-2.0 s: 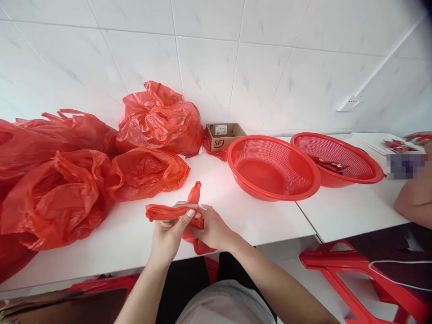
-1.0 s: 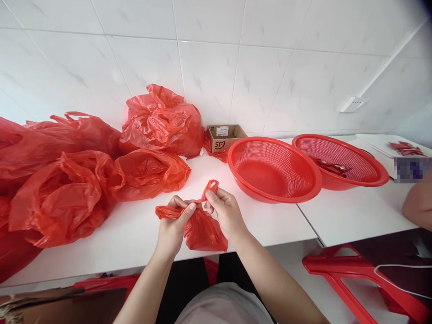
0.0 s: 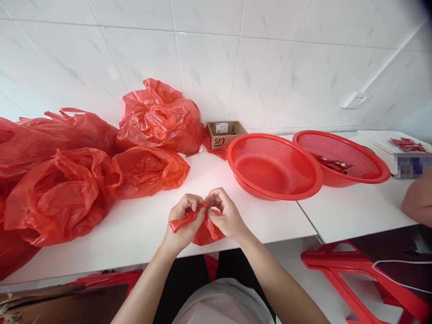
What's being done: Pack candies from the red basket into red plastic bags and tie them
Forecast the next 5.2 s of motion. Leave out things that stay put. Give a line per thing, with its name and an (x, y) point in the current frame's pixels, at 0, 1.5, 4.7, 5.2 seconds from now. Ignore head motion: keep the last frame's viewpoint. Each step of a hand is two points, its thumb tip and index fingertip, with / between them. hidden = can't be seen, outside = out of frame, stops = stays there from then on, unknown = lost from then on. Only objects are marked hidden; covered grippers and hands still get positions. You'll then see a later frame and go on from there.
small filled red plastic bag: (205, 227) (196, 238) hidden hidden
left hand: (203, 209)/(194, 212) (194, 209)/(197, 207) unknown
right hand: (209, 211)/(209, 204) (199, 215)/(201, 209) (233, 226)/(227, 226) (247, 231)/(240, 235)

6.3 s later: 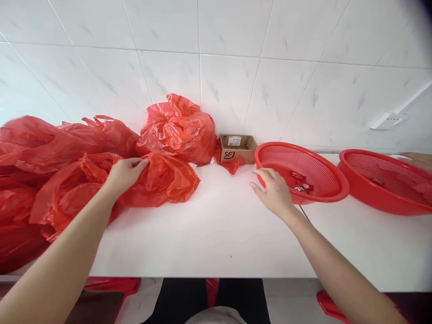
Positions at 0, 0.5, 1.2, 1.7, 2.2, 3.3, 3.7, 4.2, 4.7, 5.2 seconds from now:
red plastic bag with handles: hidden (192, 220) (227, 241) (233, 251) (217, 224) (231, 231) (238, 271) (226, 249) (221, 244) (223, 243)
round red plastic basket: (301, 174) (302, 177) (302, 177) (302, 177) (302, 177) (299, 173) (290, 190) stops
dark red wrapped candy: hidden hidden hidden hidden hidden hidden hidden (284, 202) (239, 239) (237, 241)
small red and white wrapped candy: hidden hidden hidden hidden hidden hidden hidden hidden (270, 208) (262, 198)
left hand: (150, 162)/(149, 167) (181, 211)/(180, 220) (222, 243)/(221, 210) (209, 217)/(214, 221) (179, 218)/(177, 220) (195, 229)/(208, 215) (203, 250)/(213, 232) (198, 240)/(202, 223) (211, 239)/(198, 208) (199, 237)/(195, 215)
right hand: (252, 184)/(252, 174) (208, 223)/(209, 218) (251, 229)/(243, 227) (269, 273)/(256, 270) (252, 235)/(246, 221) (286, 194)/(285, 180) (275, 192)/(273, 176) (285, 209)/(284, 205) (238, 246)/(235, 233) (265, 209)/(261, 203)

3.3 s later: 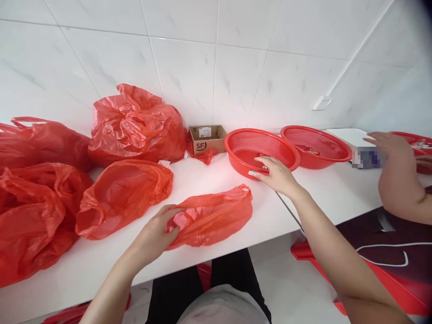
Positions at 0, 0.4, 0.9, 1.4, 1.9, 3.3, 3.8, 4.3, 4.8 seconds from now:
red plastic bag with handles: (211, 219) (221, 251) (208, 235) (203, 232) (204, 230) (198, 234) (188, 230) (190, 228) (189, 226)
round red plastic basket: (261, 154) (256, 169) stops
dark red wrapped candy: hidden hidden (255, 182) (219, 223) (215, 213) stops
small red and white wrapped candy: hidden hidden hidden (243, 189) (236, 182) (203, 211) stops
long red wrapped candy: hidden hidden hidden (256, 189) hidden (246, 169) (225, 188) (188, 221) (188, 221)
bunch of red wrapped candies: hidden hidden hidden (267, 182) (267, 182) (267, 182) (267, 182) (266, 184) (260, 175)
left hand: (176, 225)/(187, 210) (185, 243)/(194, 224) (180, 235)/(182, 219) (192, 231)/(175, 205) (178, 232)/(172, 212) (158, 240)/(155, 224) (159, 238)/(147, 221) (155, 237)/(149, 219) (157, 233)/(149, 219)
right hand: (254, 174)/(252, 163) (245, 174)/(243, 161) (256, 187)/(255, 184) (219, 230)/(216, 219) (239, 192)/(235, 187) (240, 172)/(242, 167) (183, 222)/(186, 222) (263, 188)/(258, 172) (259, 184)/(257, 183)

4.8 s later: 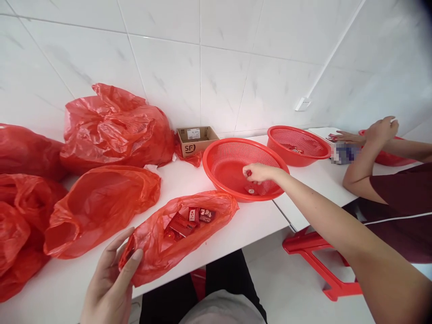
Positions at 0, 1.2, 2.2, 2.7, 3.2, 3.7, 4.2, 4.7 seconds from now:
red plastic bag with handles: (178, 234) (177, 236) (175, 242) (177, 240) (163, 241) (155, 265) (166, 249) (157, 256)
dark red wrapped candy: (206, 215) (206, 215) (206, 215) (206, 215) (205, 225) hidden hidden hidden
long red wrapped candy: (180, 226) (180, 226) (180, 226) (180, 226) (167, 243) hidden hidden hidden
bunch of red wrapped candies: (249, 175) (231, 173) (189, 231) (189, 231) (186, 239) hidden hidden hidden
left hand: (141, 246)/(132, 231) (140, 246)/(128, 227) (137, 255)/(132, 242) (133, 261)/(131, 244) (89, 253)/(82, 251) (104, 203)/(109, 171) (173, 186)/(171, 207) (165, 212)/(168, 213)
right hand: (248, 184)/(247, 183) (221, 184)/(221, 184) (236, 221)/(223, 207) (232, 219)/(227, 214) (231, 207)/(231, 205) (222, 169)/(218, 153) (173, 189)/(160, 178) (173, 221)/(150, 217)

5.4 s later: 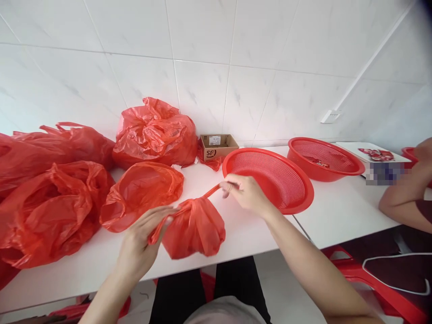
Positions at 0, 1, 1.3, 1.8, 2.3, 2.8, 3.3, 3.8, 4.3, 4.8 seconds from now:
red plastic bag with handles: (194, 228) (200, 237) (199, 242) (201, 243) (201, 243) (199, 238) (204, 237) (204, 232) (197, 232) (194, 238)
left hand: (172, 223)/(180, 215) (185, 240)/(191, 232) (190, 239)/(196, 226) (184, 242)/(196, 226) (186, 241)/(197, 225) (190, 211)/(200, 216) (203, 209)/(200, 211) (201, 207)/(200, 219) (197, 210)/(198, 208) (191, 215)/(186, 212)
right hand: (220, 185)/(224, 196) (214, 202)/(209, 201) (211, 212)/(207, 212) (211, 217)/(207, 217) (210, 217)/(208, 219) (200, 202)/(203, 204) (185, 202)/(188, 203) (193, 193)/(192, 191) (210, 203)/(213, 198) (201, 223)/(195, 218)

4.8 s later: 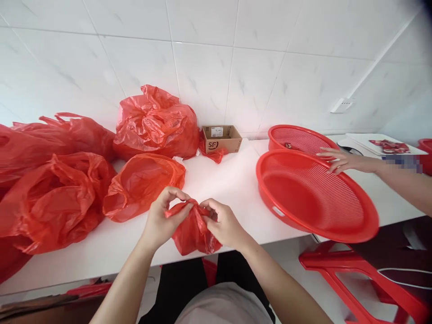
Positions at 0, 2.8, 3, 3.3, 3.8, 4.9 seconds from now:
empty orange-red plastic bag: (144, 185) (144, 185) (144, 185) (149, 183) (186, 180) (220, 200)
right hand: (202, 215)/(196, 210) (208, 219)/(211, 222) (207, 218)/(210, 222) (209, 217)/(209, 221) (211, 198)/(207, 191) (237, 206)/(241, 195)

